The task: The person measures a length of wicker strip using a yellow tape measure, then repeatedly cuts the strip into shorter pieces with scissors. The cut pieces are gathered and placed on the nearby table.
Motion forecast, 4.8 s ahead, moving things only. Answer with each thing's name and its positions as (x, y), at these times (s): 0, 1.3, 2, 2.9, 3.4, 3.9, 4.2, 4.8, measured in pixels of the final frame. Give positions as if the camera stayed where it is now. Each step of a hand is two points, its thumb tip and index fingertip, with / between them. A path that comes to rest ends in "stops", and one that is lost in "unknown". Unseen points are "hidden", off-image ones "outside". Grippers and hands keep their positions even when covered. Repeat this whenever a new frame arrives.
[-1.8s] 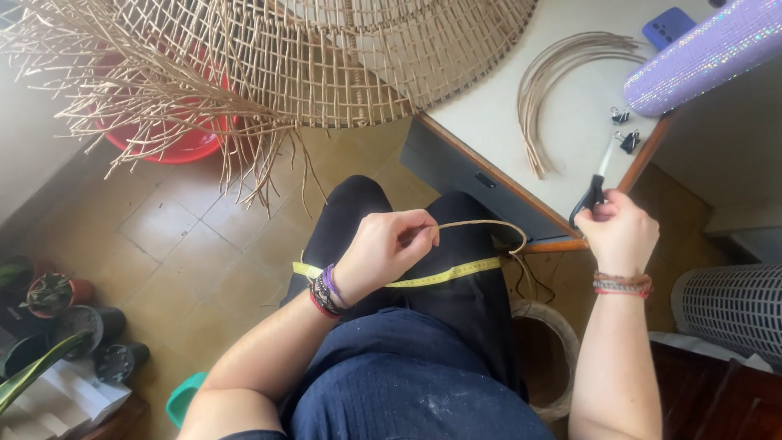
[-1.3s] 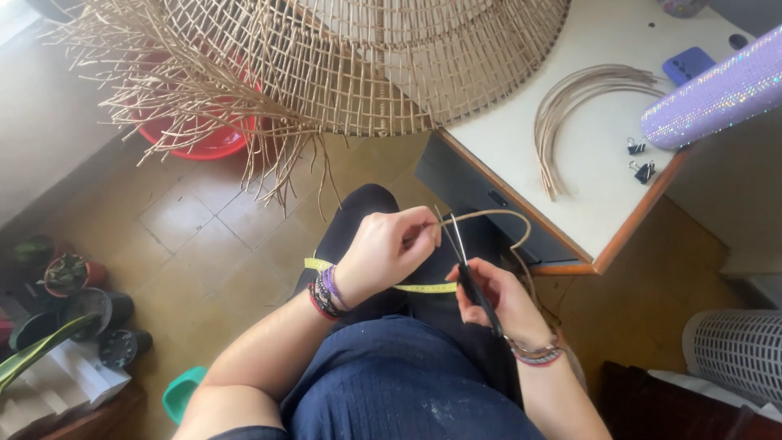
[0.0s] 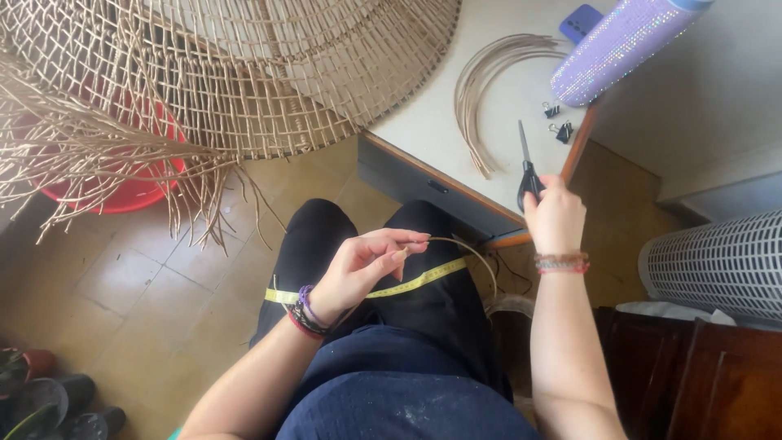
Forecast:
black-handled scissors: (529, 174) (520, 182) (520, 182) (527, 169) (463, 265) (439, 265) (440, 272) (521, 172)
bunch of tan wicker strips: (434, 240) (397, 254) (338, 258) (423, 221) (397, 220) (409, 260) (412, 274) (416, 263)
left hand: (404, 253)/(400, 279) (403, 234)/(399, 231) (203, 187)/(182, 182) (406, 237)/(408, 254) (384, 235)/(391, 253) (397, 268)/(397, 290) (402, 287)/(400, 307) (403, 279)/(403, 299)
right hand: (526, 195)/(540, 182) (406, 258)/(390, 274) (447, 262)/(438, 271) (524, 192)/(539, 182) (461, 307)/(454, 271) (435, 298)/(432, 276) (440, 305)/(438, 294) (522, 191)/(534, 183)

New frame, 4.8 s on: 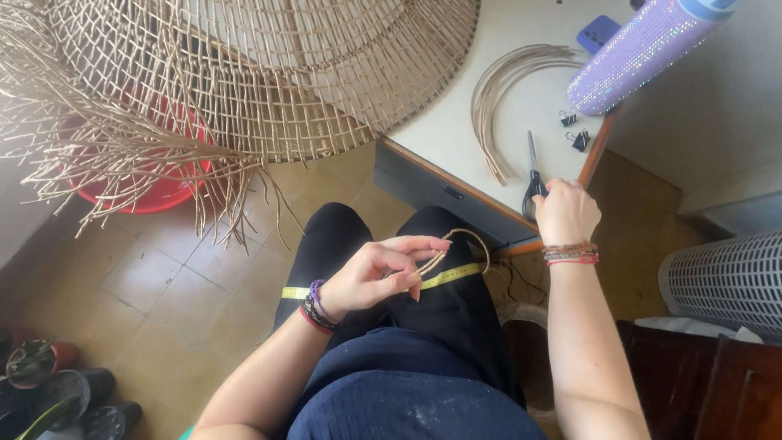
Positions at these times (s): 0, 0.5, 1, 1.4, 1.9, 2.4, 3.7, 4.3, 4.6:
black-handled scissors: (535, 180) (530, 185) (530, 185) (530, 185) (530, 185) (530, 185) (476, 266) (498, 254) (536, 176)
bunch of tan wicker strips: (430, 264) (395, 231) (412, 224) (365, 188) (383, 263) (453, 249) (437, 264) (441, 270) (446, 271)
left hand: (417, 279)/(417, 299) (393, 218)/(414, 219) (410, 226)/(427, 229) (320, 143)/(347, 139) (290, 177)/(204, 163) (447, 256)/(441, 271) (424, 271)/(424, 289) (427, 285)/(424, 303) (431, 284)/(432, 303)
right hand: (536, 199)/(548, 191) (445, 240)/(433, 248) (412, 245)/(404, 244) (429, 245)/(416, 265) (458, 274)/(454, 289) (518, 199)/(521, 190) (464, 306)/(465, 289) (496, 246)/(477, 257) (533, 200)/(553, 188)

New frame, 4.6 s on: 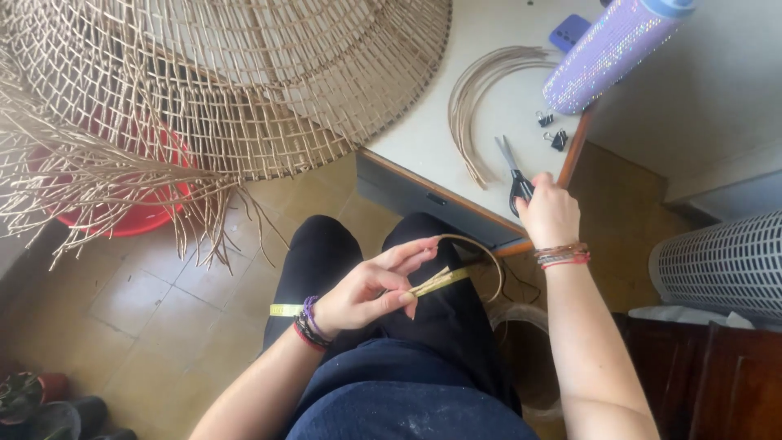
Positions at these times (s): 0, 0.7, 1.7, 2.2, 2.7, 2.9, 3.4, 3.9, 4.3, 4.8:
black-handled scissors: (517, 178) (514, 181) (514, 181) (514, 181) (514, 181) (517, 180) (491, 284) (469, 266) (491, 254) (521, 174)
bunch of tan wicker strips: (426, 285) (397, 238) (338, 214) (414, 297) (441, 251) (431, 246) (410, 232) (439, 280) (433, 272) (418, 261)
left hand: (411, 299)/(414, 318) (396, 233)/(417, 231) (267, 172)/(291, 170) (419, 267)/(418, 222) (438, 263)/(436, 274) (425, 255)/(425, 272) (401, 240)/(410, 257) (430, 285)/(423, 299) (424, 285)/(428, 303) (411, 277)/(418, 294)
right hand: (517, 202)/(535, 189) (418, 248)/(410, 263) (419, 270)/(418, 293) (439, 293)/(445, 304) (508, 200)/(516, 182) (521, 205)/(535, 188) (499, 324)/(484, 298) (463, 296)/(460, 281) (472, 270)/(473, 261) (527, 191)/(535, 173)

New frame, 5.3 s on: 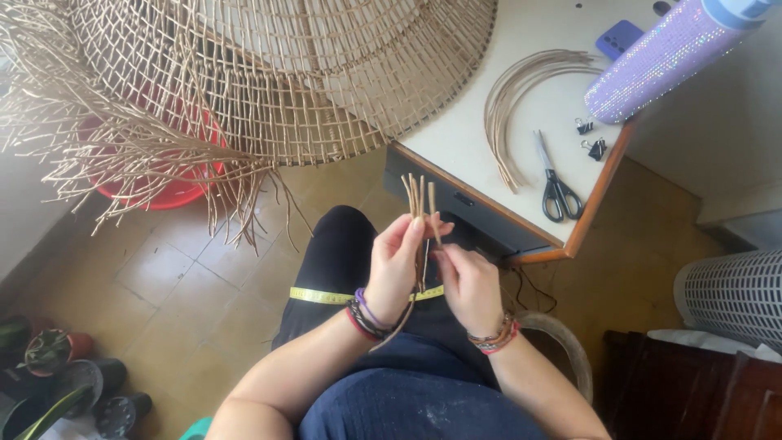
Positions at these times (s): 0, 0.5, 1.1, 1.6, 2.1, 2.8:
black-handled scissors: (553, 182) (553, 182) (553, 182) (553, 182) (553, 182) (510, 285)
bunch of tan wicker strips: (422, 226) (430, 226) (365, 212) (377, 273) (467, 254) (436, 241)
left hand: (421, 220)/(440, 219) (431, 223)/(448, 230) (290, 163)/(305, 165) (475, 300)/(474, 243) (462, 255)/(461, 273) (426, 244)/(432, 264)
right hand: (441, 254)/(434, 257) (423, 244)/(415, 239) (460, 272)/(461, 295) (474, 296)/(479, 306) (546, 200)/(550, 187) (513, 324)/(502, 297)

